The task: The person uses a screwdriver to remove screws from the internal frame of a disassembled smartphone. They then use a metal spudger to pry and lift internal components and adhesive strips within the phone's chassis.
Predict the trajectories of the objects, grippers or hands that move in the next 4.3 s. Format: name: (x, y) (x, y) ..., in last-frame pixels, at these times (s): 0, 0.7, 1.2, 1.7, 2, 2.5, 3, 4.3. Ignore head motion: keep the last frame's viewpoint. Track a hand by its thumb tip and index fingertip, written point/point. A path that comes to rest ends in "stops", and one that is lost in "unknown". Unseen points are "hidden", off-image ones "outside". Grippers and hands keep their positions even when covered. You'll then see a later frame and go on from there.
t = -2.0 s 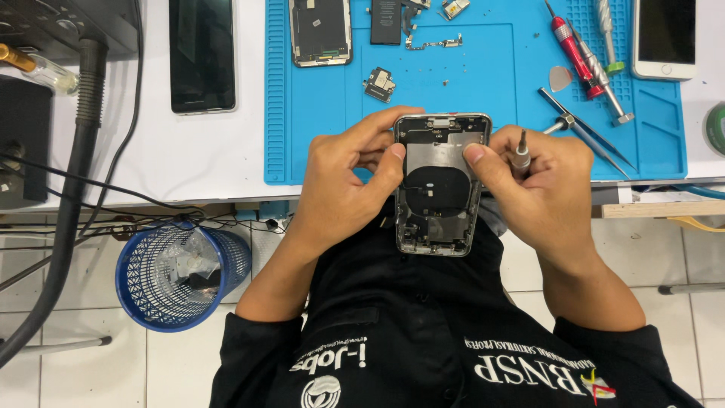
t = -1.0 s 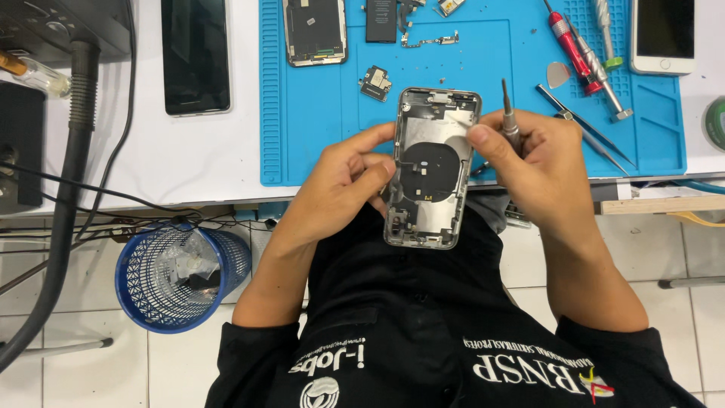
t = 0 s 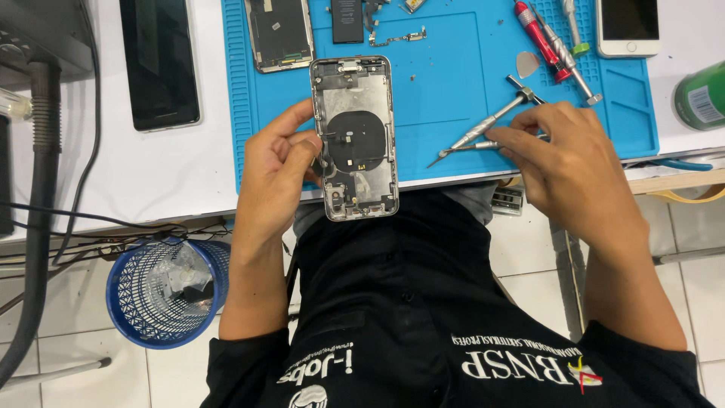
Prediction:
open smartphone chassis: (355, 138) (359, 139) (368, 145) (381, 146) (379, 146) (378, 147) (377, 148) (377, 164)
silver screwdriver with green cap: (571, 17) (571, 17) (571, 17) (571, 17) (571, 17) outside (628, 17) (595, 3)
left hand: (314, 141)/(326, 99) (318, 140)/(328, 100) (330, 140)/(347, 106) (345, 141)/(343, 72) (342, 142)/(339, 69) (340, 145)/(337, 66) (340, 146)/(337, 68) (346, 133)/(360, 135)
right hand: (511, 146)/(489, 135) (526, 147)/(536, 111) (597, 95)/(589, 88) (601, 86)/(605, 72) (614, 55)/(618, 53) (590, 23)/(603, 30) outside outside

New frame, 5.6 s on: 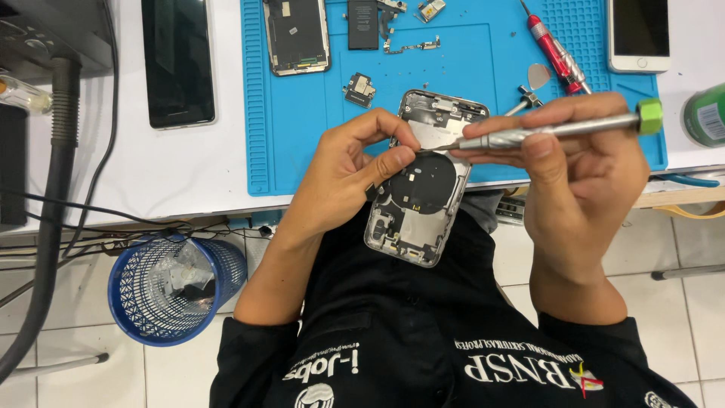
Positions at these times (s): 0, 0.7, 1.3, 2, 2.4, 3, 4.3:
open smartphone chassis: (426, 178) (425, 188) (421, 185) (418, 202) (423, 205) (423, 200) (408, 183)
silver screwdriver with green cap: (544, 133) (539, 165) (533, 165) (578, 139) (538, 149) (530, 163) (456, 162)
left hand: (413, 149)/(414, 148) (414, 162)/(413, 161) (409, 160)/(410, 161) (402, 158)/(407, 91) (405, 183)/(414, 122) (410, 184)/(418, 118) (399, 165)/(399, 107)
right hand: (535, 132)/(532, 121) (527, 168)/(529, 154) (515, 172)/(518, 156) (589, 138)/(576, 126) (535, 153)/(532, 134) (516, 175)/(513, 156) (417, 168)/(414, 154)

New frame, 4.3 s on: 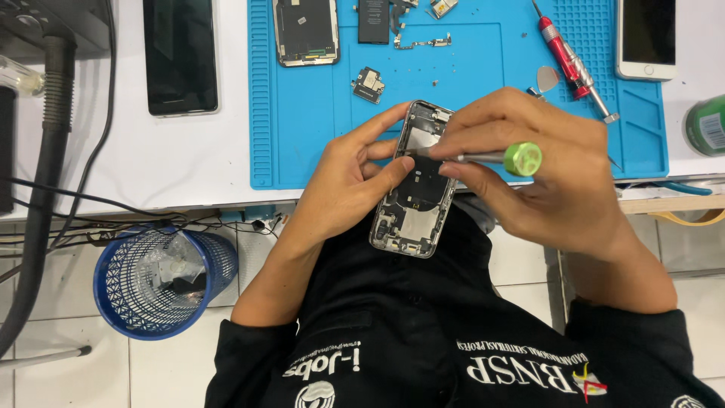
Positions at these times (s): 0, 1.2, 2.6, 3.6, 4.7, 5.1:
open smartphone chassis: (420, 179) (415, 176) (416, 182) (420, 176) (422, 175) (435, 162)
silver screwdriver with green cap: (485, 158) (441, 144) (440, 143) (468, 141) (514, 110) (539, 100)
left hand: (413, 160)/(414, 101) (406, 160)/(403, 103) (406, 162)/(406, 107) (408, 155)/(405, 97) (375, 140)/(413, 111) (397, 173)/(413, 114)
right hand: (438, 163)/(436, 148) (432, 155)/(506, 139) (438, 152)/(457, 123) (458, 155)/(471, 128) (484, 124)/(500, 165) (503, 115)/(517, 161)

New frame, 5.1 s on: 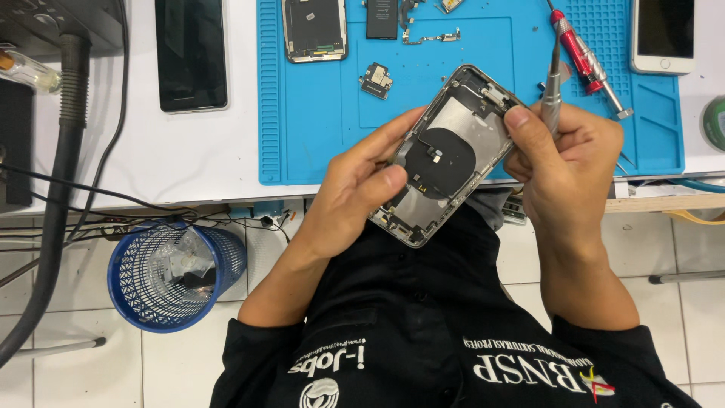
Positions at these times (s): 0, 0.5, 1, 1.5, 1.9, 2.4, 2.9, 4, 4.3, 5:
open smartphone chassis: (444, 156) (438, 152) (368, 113) (373, 121) (383, 121) (381, 124) (379, 121) (386, 131) (399, 149) (407, 158)
silver screwdriver with green cap: (552, 93) (531, 93) (588, 78) (602, 29) (551, 21) (535, 32) (581, 5) (509, 130) (460, 185) (452, 209)
left hand: (407, 167)/(423, 108) (405, 151)/(416, 106) (337, 132)/(326, 70) (344, 125)/(345, 76) (352, 122)/(356, 75) (352, 124)/(351, 78) (350, 123)/(349, 76) (354, 130)/(352, 65) (385, 146)/(397, 145) (399, 154)/(403, 160)
right hand: (514, 108)/(528, 156) (515, 112)/(520, 155) (589, 96)/(589, 83) (577, 44)/(571, 44) (554, 25)/(550, 16) (547, 25)/(548, 20) (567, 23)/(561, 14) (454, 124)/(452, 115) (407, 144)/(410, 136) (409, 158)/(409, 151)

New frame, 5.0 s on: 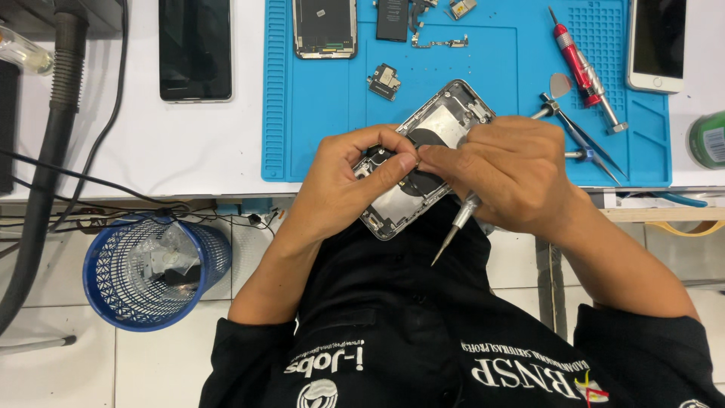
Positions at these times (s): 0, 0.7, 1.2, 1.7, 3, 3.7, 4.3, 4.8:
open smartphone chassis: (421, 160) (426, 161) (429, 162) (430, 162) (434, 161) (442, 166) (445, 172) (445, 177)
silver screwdriver with green cap: (466, 212) (472, 217) (469, 209) (477, 202) (465, 215) (471, 230) (471, 216) (474, 229)
left hand: (414, 155)/(416, 161) (415, 155)/(416, 165) (417, 155)/(413, 169) (418, 154)/(414, 168) (420, 156)/(416, 169) (430, 166)/(419, 171) (433, 166)/(432, 170) (429, 167)/(427, 176)
right hand: (425, 159)/(425, 152) (431, 159)/(428, 161) (423, 162)/(428, 160) (424, 163)/(425, 160) (424, 170)/(429, 163) (429, 177)/(432, 172) (442, 162)/(447, 162) (444, 172)/(443, 174)

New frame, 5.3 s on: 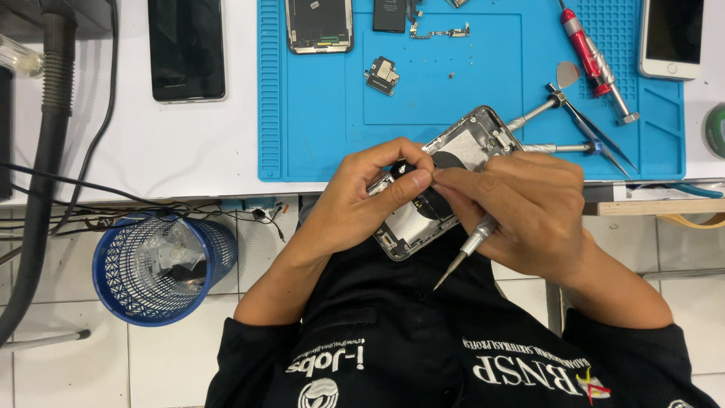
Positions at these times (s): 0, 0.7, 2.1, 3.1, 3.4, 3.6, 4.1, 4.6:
open smartphone chassis: (443, 181) (445, 183) (437, 189) (437, 185) (419, 170) (424, 167) (418, 172) (421, 162)
silver screwdriver with green cap: (477, 237) (480, 244) (469, 203) (578, 86) (717, 71) (653, 127) (636, 123) (631, 114)
left hand: (428, 174)/(429, 182) (430, 177)/(426, 185) (412, 194)/(429, 114) (416, 189)/(423, 109) (395, 169)/(398, 96) (396, 164)/(407, 94) (392, 172)/(391, 100) (397, 161)/(396, 91)
right hand: (438, 180)/(441, 175) (433, 190)/(438, 177) (438, 159)/(435, 161) (558, 111)/(566, 59) (693, 100)/(719, 48) (660, 144)/(666, 121) (644, 136)/(659, 113) (612, 148)/(620, 126)

